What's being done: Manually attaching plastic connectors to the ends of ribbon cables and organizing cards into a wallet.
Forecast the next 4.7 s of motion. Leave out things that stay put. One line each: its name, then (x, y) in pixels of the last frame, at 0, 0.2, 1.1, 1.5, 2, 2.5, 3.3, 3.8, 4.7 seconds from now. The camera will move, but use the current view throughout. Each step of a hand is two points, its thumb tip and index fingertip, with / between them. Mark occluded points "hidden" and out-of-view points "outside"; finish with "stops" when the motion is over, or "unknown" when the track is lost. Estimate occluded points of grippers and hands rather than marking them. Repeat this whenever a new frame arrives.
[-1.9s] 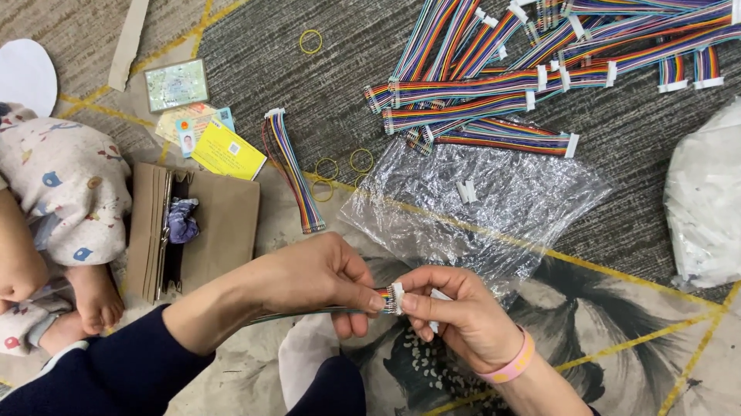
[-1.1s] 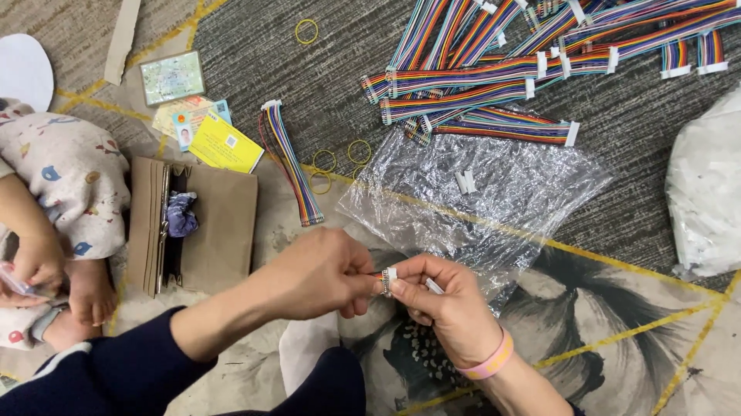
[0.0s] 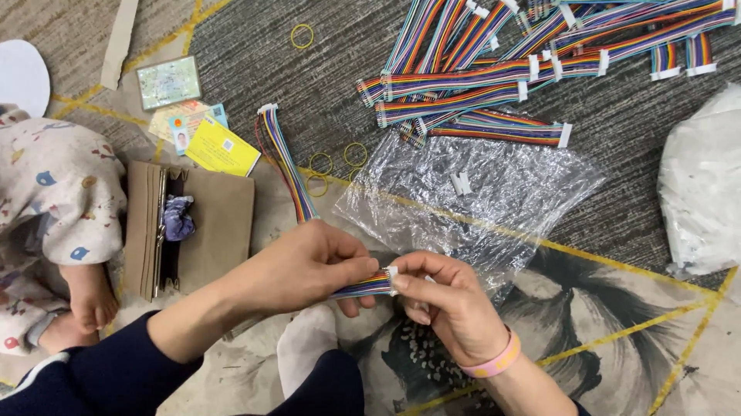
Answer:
rainbow ribbon cable: (347, 290) (337, 299) (377, 280) (308, 276) (308, 272) (308, 280) (322, 263) (321, 255) (323, 238)
left hand: (372, 272)/(368, 296) (368, 276)/(368, 297) (366, 279)/(356, 302) (369, 282)/(348, 303) (372, 281)/(357, 290) (372, 275)/(359, 284) (374, 289)/(391, 277) (373, 280)/(366, 278) (369, 269)/(366, 266)
right hand: (399, 283)/(390, 273) (400, 281)/(390, 276) (393, 284)/(389, 277) (393, 284)/(389, 281) (396, 282)/(390, 276) (392, 278)/(388, 272) (411, 261)/(401, 254) stops

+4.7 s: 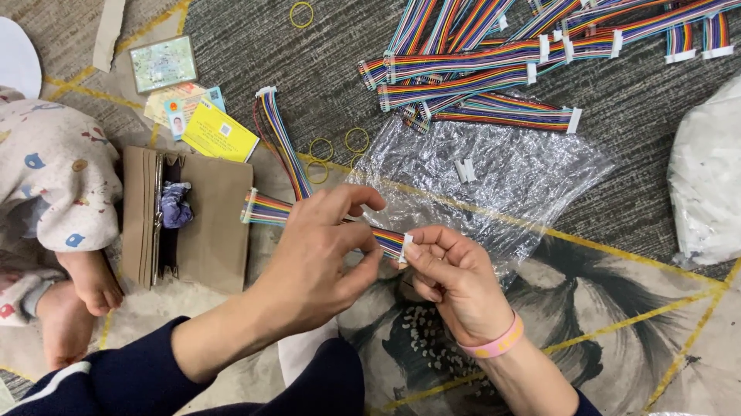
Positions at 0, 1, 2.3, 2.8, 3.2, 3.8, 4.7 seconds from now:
rainbow ribbon cable: (326, 226) (323, 228) (390, 114) outside stops
rainbow ribbon cable: (286, 149) (286, 149) (286, 149) (286, 149) (286, 149) (345, 193) (363, 228)
white plastic connector: (465, 171) (465, 171) (465, 171) (474, 165) (480, 161) (473, 200) hidden
left hand: (374, 258)/(371, 255) (379, 261)/(374, 259) (388, 145)/(390, 110) (248, 134)/(270, 123) (253, 113)/(226, 122) (343, 178)/(356, 176) (416, 233)/(430, 220)
right hand: (413, 251)/(407, 242) (410, 253)/(404, 244) (452, 178)/(463, 170) (459, 161)/(468, 149) (468, 163)/(476, 156) (470, 154)/(436, 169) (469, 202)/(437, 192)

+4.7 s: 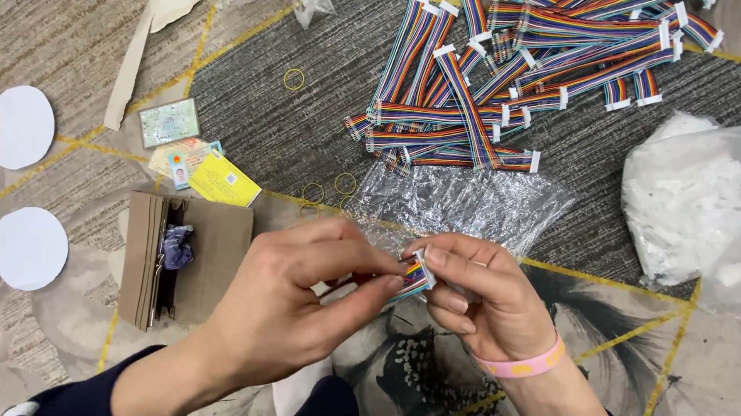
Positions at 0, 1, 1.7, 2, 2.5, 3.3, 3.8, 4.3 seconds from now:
rainbow ribbon cable: (347, 287) (315, 293) (313, 301) (320, 298) (319, 292) (314, 292) (308, 295) (310, 299)
white plastic connector: hidden (487, 281) (489, 301) (492, 303) (494, 315) (488, 318) (483, 309) (486, 308)
left hand: (390, 289)/(400, 279) (410, 316)/(424, 288) (408, 316)/(415, 315) (411, 319)/(420, 312) (403, 317)/(420, 310) (410, 340)/(423, 329) stops
right hand: (438, 259)/(411, 251) (448, 282)/(426, 272) (443, 307)/(424, 296) (447, 305)/(427, 291) (450, 303)/(430, 290) (448, 315)/(426, 303) (448, 308)/(426, 300) (452, 307)/(427, 301)

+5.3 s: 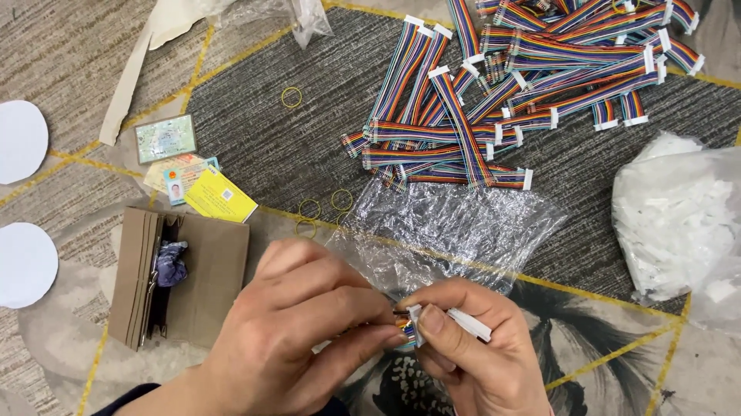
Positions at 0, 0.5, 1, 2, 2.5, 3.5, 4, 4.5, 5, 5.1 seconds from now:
rainbow ribbon cable: (399, 327) (396, 332) (395, 331) (388, 331) (336, 314) (317, 288) (375, 302) (384, 288) (421, 93) (463, 78)
white plastic connector: (470, 324) (469, 324) (469, 324) (464, 322) (462, 327) (458, 319) (459, 302) (460, 284) hidden hidden
clear plastic bag: (446, 235) (446, 235) (446, 235) (446, 235) (446, 235) (446, 235) (446, 235) (446, 235) (466, 258) (449, 251)
left hand: (395, 337)/(387, 319) (396, 333)/(384, 325) (391, 327)/(380, 324) (389, 327)/(375, 324) (387, 312)/(372, 312) (389, 299)/(388, 289) (370, 300)/(367, 311) (379, 326)/(374, 310) (438, 124)/(422, 98) (482, 136)/(484, 102)
right hand: (429, 314)/(411, 308) (430, 316)/(412, 306) (430, 315)/(412, 305) (426, 317)/(408, 309) (415, 313)/(401, 303) (415, 304)/(404, 293) (426, 294)/(405, 280) (424, 283)/(416, 268) (614, 219)/(576, 220) (700, 220)/(670, 212)

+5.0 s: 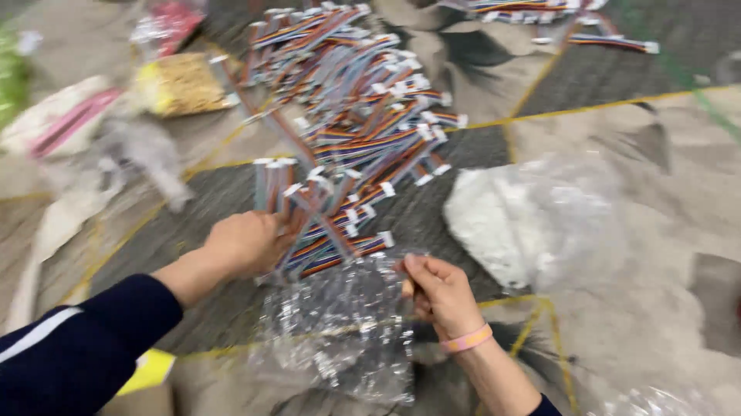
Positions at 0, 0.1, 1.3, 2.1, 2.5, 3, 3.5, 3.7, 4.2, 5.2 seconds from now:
rainbow ribbon cable: (295, 222) (319, 203) (300, 229) stops
clear plastic bag: (342, 329) (331, 330) (337, 386) outside stops
taupe wallet: (139, 402) (139, 402) (139, 402) (139, 402) (139, 402) (139, 402) outside outside stops
crumpled purple wrapper: outside outside outside outside outside outside (255, 341) stops
green laminated card: (75, 326) (75, 326) (75, 326) (75, 326) (75, 326) (75, 326) (75, 326) (75, 326) (94, 345) (92, 363)
blue ID card: (93, 367) (93, 367) (93, 367) (93, 367) (93, 367) (93, 367) (93, 367) (93, 367) (93, 367) (102, 353)
left hand: (289, 242)/(275, 229) (317, 240)/(314, 218) outside (77, 346)/(46, 321) (84, 357)/(34, 331) outside/(106, 413) outside/(74, 409) (84, 396)/(72, 373) (90, 383)/(63, 343) (67, 388)/(54, 400)
right hand: (414, 260)/(399, 270) (448, 242)/(436, 243) outside/(376, 390) (378, 334)/(362, 327) (313, 350)/(297, 343) (296, 412)/(290, 403) outside outside outside outside

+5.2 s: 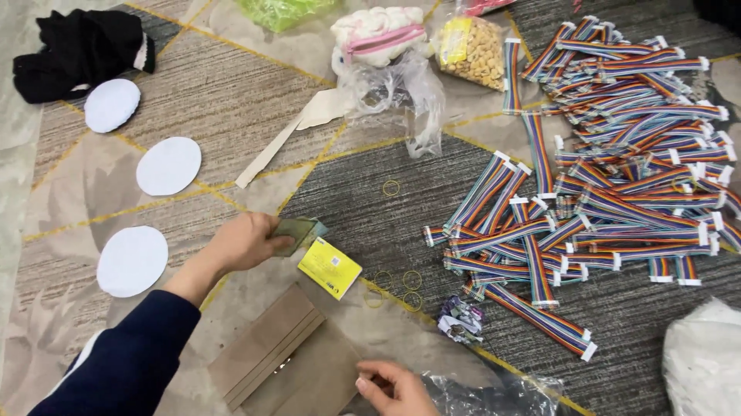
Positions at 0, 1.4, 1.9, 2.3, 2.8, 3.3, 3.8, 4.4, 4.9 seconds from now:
taupe wallet: (292, 364) (292, 364) (292, 364) (292, 364) (292, 364) (292, 383) (334, 374) (359, 343) (369, 335)
green laminated card: (294, 233) (384, 297) (381, 298) hidden hidden hidden hidden hidden hidden
blue ID card: (315, 233) (419, 303) (426, 301) hidden hidden hidden hidden hidden hidden
yellow card: (330, 268) (391, 325) (398, 316) (404, 312) (359, 300) (303, 317) (331, 353) (380, 361) (380, 361)
left hand: (286, 243)/(272, 244) (379, 318)/(376, 325) (387, 316)/(373, 313) (381, 324)/(394, 296) (350, 301)/(356, 285) (299, 318)/(298, 312) (326, 353)/(333, 340) (370, 370)/(361, 386) (368, 375)/(377, 359)
right hand: (362, 386)/(360, 371) (393, 334)/(393, 329) (401, 341)/(399, 327) (399, 342)/(424, 299) (388, 349)/(391, 327) (313, 415)/(314, 373) (358, 387)/(360, 376) (379, 378)/(383, 370) (380, 367)/(387, 365)

